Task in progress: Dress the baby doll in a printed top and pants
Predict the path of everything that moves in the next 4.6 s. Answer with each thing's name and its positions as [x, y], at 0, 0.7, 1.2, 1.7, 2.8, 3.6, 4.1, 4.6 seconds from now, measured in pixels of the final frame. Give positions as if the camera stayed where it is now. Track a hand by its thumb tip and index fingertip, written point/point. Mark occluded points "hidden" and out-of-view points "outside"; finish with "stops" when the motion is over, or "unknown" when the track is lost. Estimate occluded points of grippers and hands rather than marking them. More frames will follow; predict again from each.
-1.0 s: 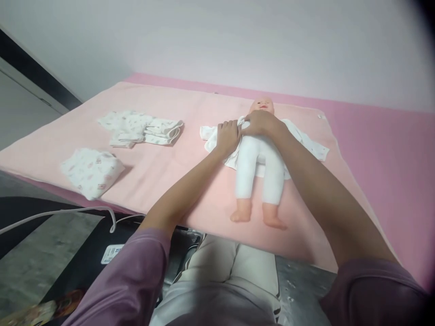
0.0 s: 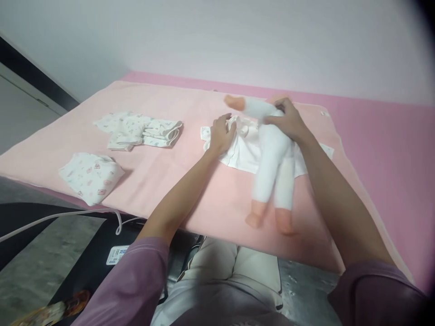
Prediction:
baby doll: [276, 145] [262, 145] [256, 147] stops
white baby top with pink print: [246, 149] [291, 158] [291, 161] stops
left hand: [234, 122]/[232, 115] [292, 141]/[290, 127] [287, 131]/[282, 116] [274, 125]/[273, 111] [222, 133]/[216, 131] [221, 135]/[217, 131] [220, 134]/[216, 131] [223, 137]/[216, 131]
right hand: [266, 121]/[270, 107] [294, 141]/[293, 132] [301, 149]/[302, 143] [291, 147]/[298, 143] [302, 147]/[302, 143] [311, 143]/[314, 125] [317, 153]/[308, 136] [304, 157]/[310, 135]

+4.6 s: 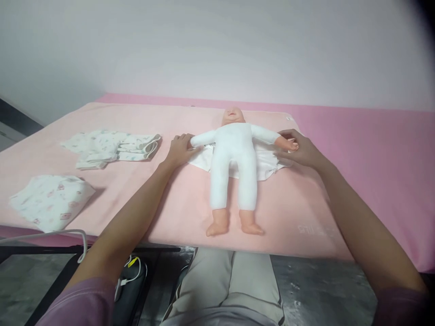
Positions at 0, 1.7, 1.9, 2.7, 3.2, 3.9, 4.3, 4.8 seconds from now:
baby doll: [234, 150] [390, 165] stops
white baby top with pink print: [264, 161] [264, 161] [264, 161] [242, 155] [243, 160] [240, 164] [240, 158] [258, 140]
left hand: [202, 147]/[195, 141] [326, 149]/[331, 142] [262, 156]/[258, 154] [191, 158]/[183, 156] [232, 152]/[231, 155] [223, 142]/[219, 138] [226, 131]/[223, 129] [251, 95]/[239, 93]

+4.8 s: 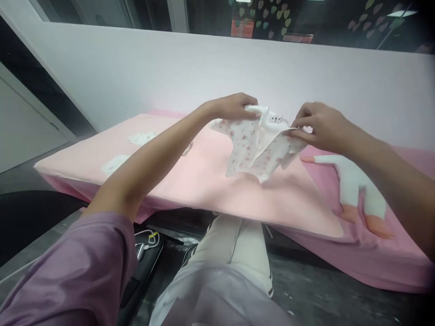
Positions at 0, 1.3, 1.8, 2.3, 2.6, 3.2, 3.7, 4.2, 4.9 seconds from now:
white baby top with pink print: [260, 143] [307, 158] [293, 166] [294, 162] [297, 167] [282, 163] [278, 156] [266, 156] [268, 156]
left hand: [257, 120]/[252, 119] [323, 108]/[299, 117] [298, 119]/[282, 125] [293, 117]/[272, 123] [291, 120]/[272, 127] [332, 107]/[299, 125] [322, 125]/[296, 123] [305, 105]/[320, 85] [305, 107]/[322, 86]
right hand: [284, 134]/[287, 135] [324, 133]/[347, 135] [321, 149]/[331, 141] [338, 154]/[329, 147] [341, 137]/[363, 141] [322, 104]/[282, 124] [279, 150]/[297, 100] [261, 179]/[249, 143] [255, 164]/[247, 140]

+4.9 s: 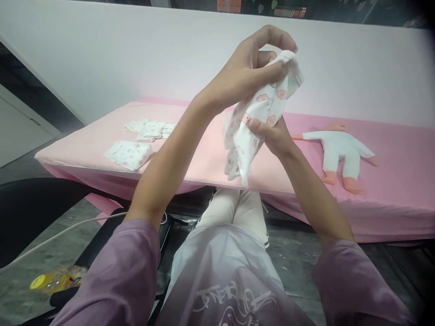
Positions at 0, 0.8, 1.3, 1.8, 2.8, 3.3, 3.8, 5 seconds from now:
white baby top with pink print: [258, 116] [182, 144] [150, 145] stops
white baby top with green print: [153, 130] [153, 130] [153, 130] [169, 100] [239, 152] [261, 117] [245, 149] [243, 136]
left hand: [283, 73]/[294, 56] [159, 107]/[155, 101] unknown
right hand: [249, 122]/[242, 110] [203, 166]/[195, 160] [174, 138]/[179, 139] [210, 158]/[209, 159] [250, 131]/[247, 137] unknown

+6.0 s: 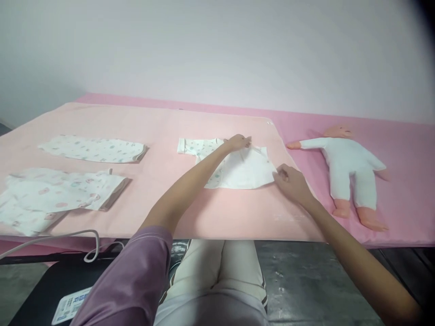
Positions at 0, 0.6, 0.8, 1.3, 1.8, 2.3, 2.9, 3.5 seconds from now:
left hand: [250, 139]/[247, 146] [239, 150]/[232, 144] [227, 157]/[220, 157] [226, 147]/[216, 150] [192, 142]/[189, 142] [181, 154]/[174, 152] [174, 162]/[171, 154] [185, 143]/[177, 142]
right hand: [274, 174]/[277, 177] [246, 177]/[241, 169] [217, 176]/[227, 180] [219, 166]/[229, 171] [186, 187]/[176, 178] [189, 177]/[181, 165] [203, 151]/[208, 139] [189, 161]/[192, 147]

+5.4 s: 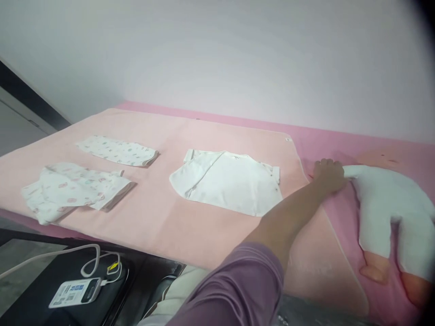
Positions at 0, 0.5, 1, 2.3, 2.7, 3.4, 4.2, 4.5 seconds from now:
baby doll: [393, 201] [350, 186] [230, 173] [230, 176] [231, 179] [227, 174] [221, 174] [229, 174]
white baby top with green print: [230, 181] [230, 181] [230, 181] [216, 182] [215, 182] [212, 182] [208, 172] [210, 164]
left hand: [346, 178]/[339, 171] [293, 156]/[290, 151] unknown

